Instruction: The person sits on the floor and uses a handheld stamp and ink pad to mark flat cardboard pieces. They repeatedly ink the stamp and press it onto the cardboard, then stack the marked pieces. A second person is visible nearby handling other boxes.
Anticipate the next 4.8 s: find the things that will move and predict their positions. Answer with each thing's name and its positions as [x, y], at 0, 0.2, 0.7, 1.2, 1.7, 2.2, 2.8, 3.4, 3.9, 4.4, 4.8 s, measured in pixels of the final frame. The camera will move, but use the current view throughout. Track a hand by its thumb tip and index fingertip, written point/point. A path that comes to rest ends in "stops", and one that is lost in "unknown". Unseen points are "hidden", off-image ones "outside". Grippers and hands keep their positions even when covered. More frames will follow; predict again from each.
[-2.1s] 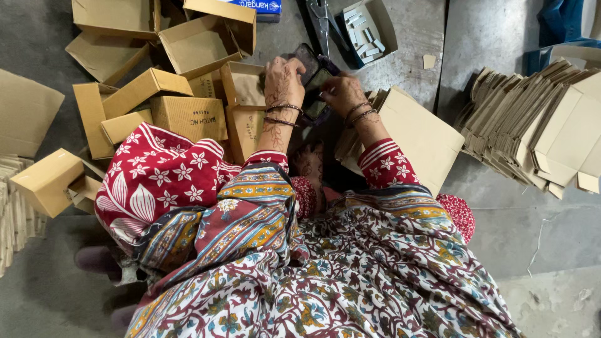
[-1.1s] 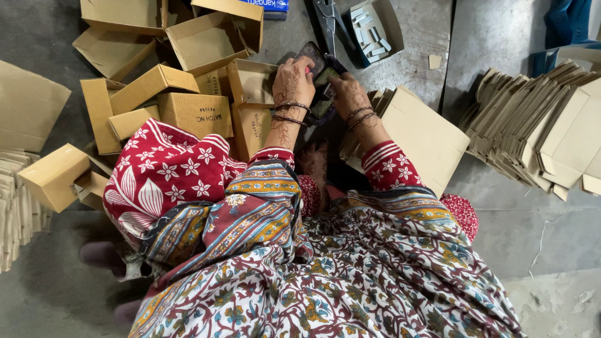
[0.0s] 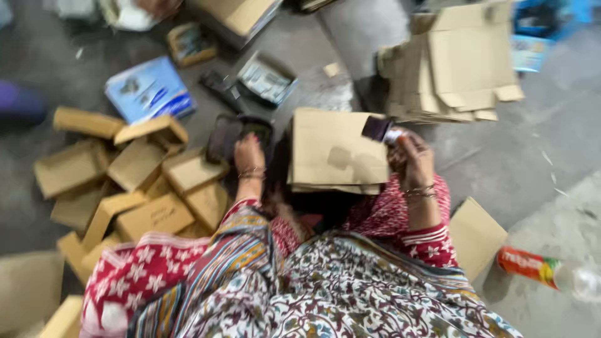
red-knobbed rubber stamp: [252, 141] [251, 138] [245, 123] [278, 135] [330, 127] [329, 135] [291, 144] [415, 159] [298, 138] [300, 135] [332, 150]
white-handled rubber stamp: [383, 131] [382, 141] [373, 146] [335, 150] [383, 132] [392, 145] [360, 140] [503, 166] [359, 142] [334, 136] [402, 127]
flat cardboard piece: [340, 147] [340, 147] [340, 147] [340, 147] [340, 147] [340, 147] [340, 147] [451, 152] [503, 198] stops
left hand: [256, 137]/[254, 129] [255, 135]/[251, 127] [252, 124]/[242, 110] [281, 142]/[274, 124] [328, 136]/[332, 120] [327, 134]/[331, 121] [289, 143]/[281, 137] [408, 159]/[408, 149] [298, 144]/[293, 128] [300, 143]/[296, 124] [326, 151]/[333, 140]
right hand: [400, 135]/[395, 129] [396, 153]/[393, 143] [377, 153]/[380, 138] [339, 153]/[333, 140] [385, 138]/[388, 121] [400, 148]/[404, 133] [372, 141]/[374, 130] [527, 177]/[523, 165] [365, 150]/[366, 132] [335, 139]/[333, 126] [407, 133]/[415, 116]

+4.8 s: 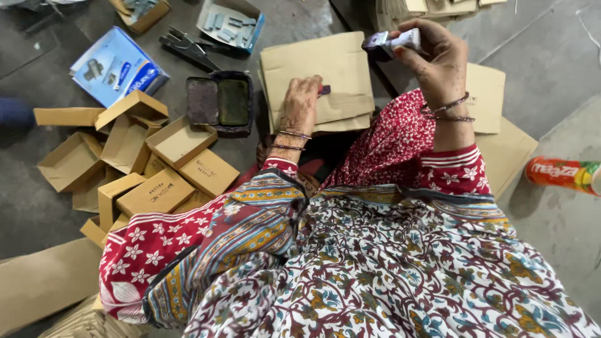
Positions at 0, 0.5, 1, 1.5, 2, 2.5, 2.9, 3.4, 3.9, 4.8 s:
red-knobbed rubber stamp: [321, 89] [265, 77] [272, 93] [371, 75] [291, 74] [264, 80] [287, 68] [316, 72] [270, 89] [346, 78]
white-handled rubber stamp: [390, 43] [355, 66] [344, 75] [484, 67] [370, 75] [319, 85] [363, 42] [377, 59] [347, 71] [547, 74]
flat cardboard piece: [316, 82] [316, 82] [316, 82] [421, 62] [489, 103] stops
flat cardboard piece: hidden hidden hidden [313, 80] [313, 80] [313, 80] [313, 80] [313, 80] [313, 80] [456, 96]
left hand: [314, 92]/[320, 78] [263, 81]/[253, 72] [270, 93]/[262, 89] [361, 76]/[364, 67] [291, 79]/[282, 67] [268, 87]/[254, 73] [290, 77]/[281, 59] [313, 74]/[315, 57] [269, 88]/[261, 81] [350, 87]/[344, 75]
right hand: [397, 49]/[402, 25] [367, 65]/[368, 50] [355, 74]/[357, 59] [504, 73]/[512, 60] [377, 85]/[376, 64] [324, 92]/[316, 77] [369, 46]/[370, 27] [385, 62]/[391, 42] [355, 71]/[358, 56] [566, 81]/[583, 73]

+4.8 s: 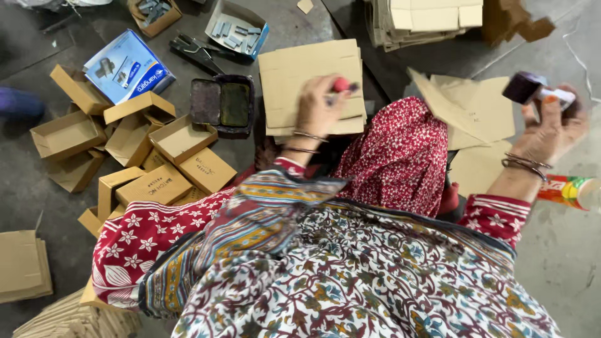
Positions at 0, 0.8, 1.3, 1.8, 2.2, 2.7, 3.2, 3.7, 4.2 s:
red-knobbed rubber stamp: [344, 85] [280, 75] [269, 92] [267, 101] [261, 75] [432, 83] outside outside hidden
white-handled rubber stamp: [535, 91] [336, 68] [312, 71] [344, 76] [375, 66] [528, 98] [564, 135] [569, 161] [569, 123]
flat cardboard piece: [310, 84] [310, 84] [310, 84] [310, 84] [320, 64] [461, 91] [472, 104] stops
left hand: [347, 94]/[341, 83] [280, 77]/[269, 66] [265, 92]/[259, 86] [263, 98]/[261, 92] [251, 75]/[250, 65] [426, 85]/[430, 63] outside outside unknown
right hand: [553, 97]/[570, 91] [343, 63]/[343, 48] [322, 68]/[318, 53] [343, 81]/[346, 74] [354, 71]/[358, 54] [525, 95]/[530, 88] [573, 141]/[580, 135] [576, 167]/[585, 163] [582, 132]/[591, 124]

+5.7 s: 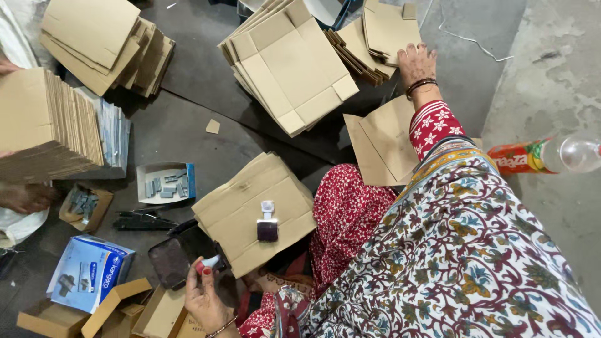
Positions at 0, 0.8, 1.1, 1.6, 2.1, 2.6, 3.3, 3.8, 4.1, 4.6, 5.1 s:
red-knobbed rubber stamp: [210, 264] [217, 256] [211, 261] [212, 259] [215, 252] [205, 257] [174, 267] [170, 273] [170, 270] [175, 260] [183, 254]
white-handled rubber stamp: [268, 223] [268, 223] [268, 223] [268, 223] [268, 223] [268, 223] [277, 193] [190, 262] [183, 251] [194, 231] [199, 229]
bundle of flat cardboard blanks: [388, 33] [365, 52] [362, 43] [362, 39] [307, 29] [300, 79] [275, 99] stops
left hand: [207, 267]/[200, 260] [214, 263]/[206, 254] [211, 265]/[202, 257] [210, 264]/[202, 255] [216, 257]/[206, 249] [208, 259]/[196, 256] [183, 261]/[164, 267] [179, 266]/[159, 274] [178, 263]/[157, 272] [184, 252]/[164, 261] [191, 248]/[172, 256]
right hand: [403, 60]/[400, 48] [339, 77]/[329, 60] [372, 71]/[357, 49] [370, 57]/[366, 45] [358, 52]/[341, 42] [349, 83]/[319, 70] [282, 154]/[281, 148] [217, 203]/[204, 192] [212, 207]/[194, 204] [217, 197]/[205, 194] [220, 206]/[214, 197]

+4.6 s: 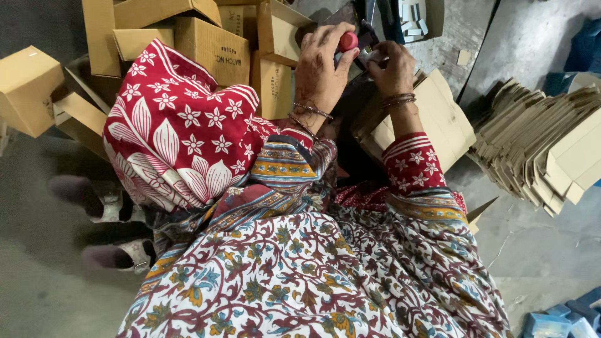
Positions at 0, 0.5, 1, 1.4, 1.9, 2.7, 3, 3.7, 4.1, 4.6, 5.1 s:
red-knobbed rubber stamp: [348, 41] [343, 46] [348, 50] [343, 57] [337, 36] [378, 72] [410, 109] [376, 67] [355, 81] [353, 81] [459, 206]
white-handled rubber stamp: [372, 56] [362, 57] [454, 59] [484, 161] [473, 167] [417, 136] [491, 173] [444, 166] [433, 156] [445, 162] [499, 261]
flat cardboard piece: [424, 124] [424, 124] [424, 124] [424, 124] [424, 124] [424, 124] [424, 124] [424, 124] [424, 124] [424, 124] [472, 219]
left hand: [357, 51]/[349, 27] [349, 54]/[344, 32] [352, 52]/[356, 33] [349, 59]/[353, 41] [344, 38]/[346, 17] [371, 82]/[384, 60] [399, 111]/[418, 103] [374, 69]/[376, 55] [356, 81]/[353, 68] [356, 80]/[353, 67] [455, 199]/[462, 187]
right hand: [372, 62]/[377, 49] [354, 63]/[366, 55] [447, 64]/[453, 56] [470, 170]/[468, 162] [458, 170]/[461, 159] [393, 132]/[401, 121] [454, 156]/[470, 152] [424, 156]/[435, 151] [411, 145]/[424, 140] [417, 146]/[430, 141] [476, 252]/[489, 257]

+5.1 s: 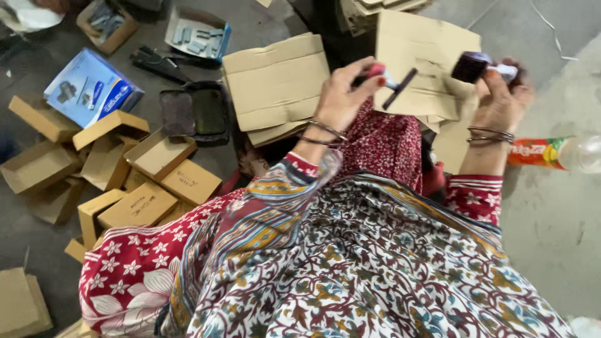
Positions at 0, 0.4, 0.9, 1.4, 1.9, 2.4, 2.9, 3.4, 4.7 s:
red-knobbed rubber stamp: [387, 81] [261, 98] [243, 102] [293, 90] [246, 90] [244, 103] [353, 80] [288, 95] [248, 115]
white-handled rubber stamp: [482, 69] [346, 68] [283, 84] [343, 47] [320, 73] [311, 77] [477, 49] [421, 47] [312, 47]
flat cardboard piece: [427, 66] [441, 72] [441, 72] [441, 72] [441, 72] [441, 72] [441, 72] hidden hidden
flat cardboard piece: [277, 83] [277, 83] [277, 83] [277, 83] [277, 83] [277, 83] [401, 49] [380, 57] [384, 60]
left hand: [374, 82]/[371, 66] [268, 105]/[255, 91] [248, 109]/[234, 95] [286, 93]/[289, 77] [247, 92]/[240, 85] [241, 99]/[232, 94] [337, 82]/[335, 66] [285, 104]/[284, 90] [242, 115]/[237, 108]
right hand: [489, 71]/[509, 59] [358, 74]/[362, 59] [286, 86]/[279, 79] [345, 51]/[350, 34] [327, 73]/[330, 59] [316, 74]/[320, 61] [486, 50]/[502, 39] [431, 51]/[450, 35] [315, 52]/[317, 37]

